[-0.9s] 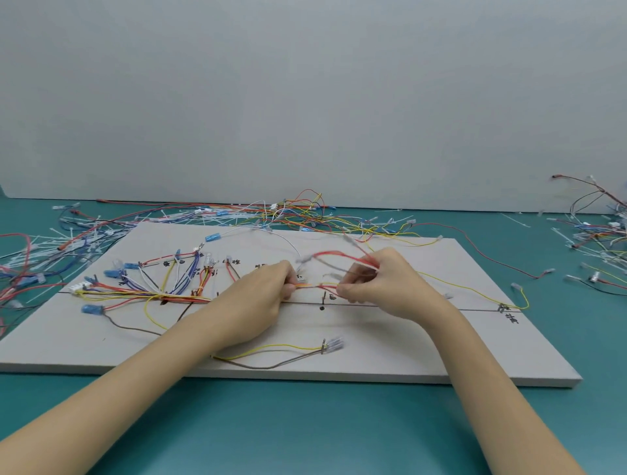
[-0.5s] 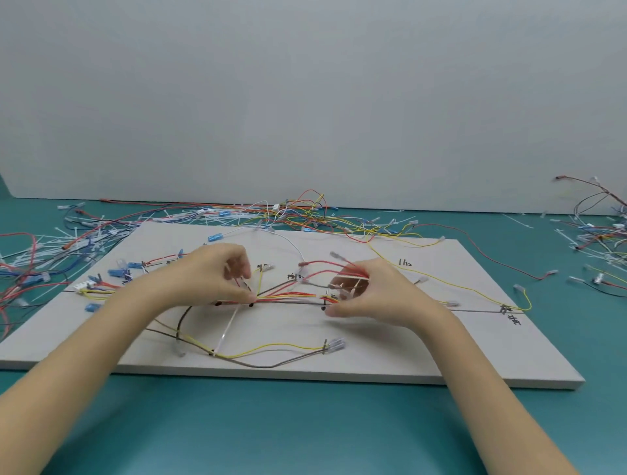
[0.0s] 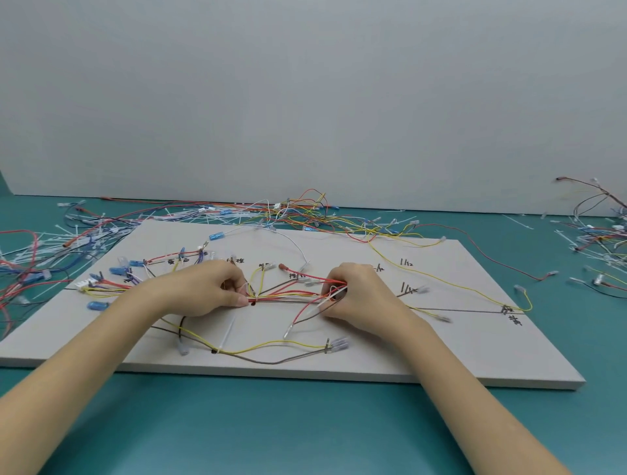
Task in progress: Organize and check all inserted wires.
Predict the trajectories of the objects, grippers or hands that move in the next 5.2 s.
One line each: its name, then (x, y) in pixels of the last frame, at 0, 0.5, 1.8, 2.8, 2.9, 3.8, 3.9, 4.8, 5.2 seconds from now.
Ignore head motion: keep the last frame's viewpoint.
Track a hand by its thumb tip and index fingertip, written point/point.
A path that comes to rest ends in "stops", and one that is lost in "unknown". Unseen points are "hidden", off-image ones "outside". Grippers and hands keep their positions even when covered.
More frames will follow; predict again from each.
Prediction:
multicolored wire harness: (274, 296) (274, 296) (312, 311) (312, 306) (311, 306) (305, 296) (305, 295) (305, 287) (307, 295)
white wiring layout board: (296, 303) (296, 303) (362, 312) stops
left hand: (249, 299)/(241, 299) (248, 298)/(244, 299) (275, 313)/(272, 298) (272, 299)/(270, 300) (272, 300)/(270, 301) (254, 302)/(271, 295) (255, 301)/(272, 295) (266, 290)/(265, 293) (280, 307)/(274, 301)
right hand: (323, 302)/(323, 297) (321, 297)/(330, 298) (328, 308)/(323, 287) (335, 297)/(330, 296) (329, 306)/(320, 299) (337, 288)/(320, 286) (337, 287)/(320, 286) (331, 282)/(320, 280) (326, 290)/(317, 290)

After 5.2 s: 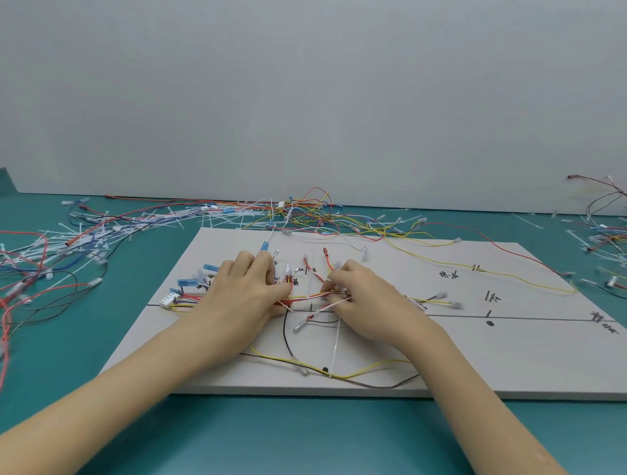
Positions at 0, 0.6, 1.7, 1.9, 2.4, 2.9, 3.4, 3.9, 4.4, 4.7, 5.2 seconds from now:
multicolored wire harness: (309, 296) (304, 275) (305, 269) (300, 243) (289, 270) (330, 221) (336, 203) (321, 229) (327, 233) (321, 236) (392, 192)
left hand: (281, 308)/(275, 301) (268, 284)/(259, 281) (236, 269)/(240, 276) (222, 259)/(230, 264) (211, 265)/(213, 276) (276, 201)/(269, 216) (275, 199)/(276, 190) (267, 190)/(282, 171) (294, 202)/(291, 165) (307, 195)/(306, 158) (325, 170)/(333, 150)
right hand: (328, 290)/(319, 291) (332, 266)/(327, 265) (356, 265)/(344, 266) (354, 232)/(342, 229) (308, 281)/(329, 291) (358, 300)/(353, 318) (375, 226)/(360, 207) (365, 234)/(334, 238) (357, 268)/(343, 225) (284, 281)/(312, 218) (376, 179)/(360, 197)

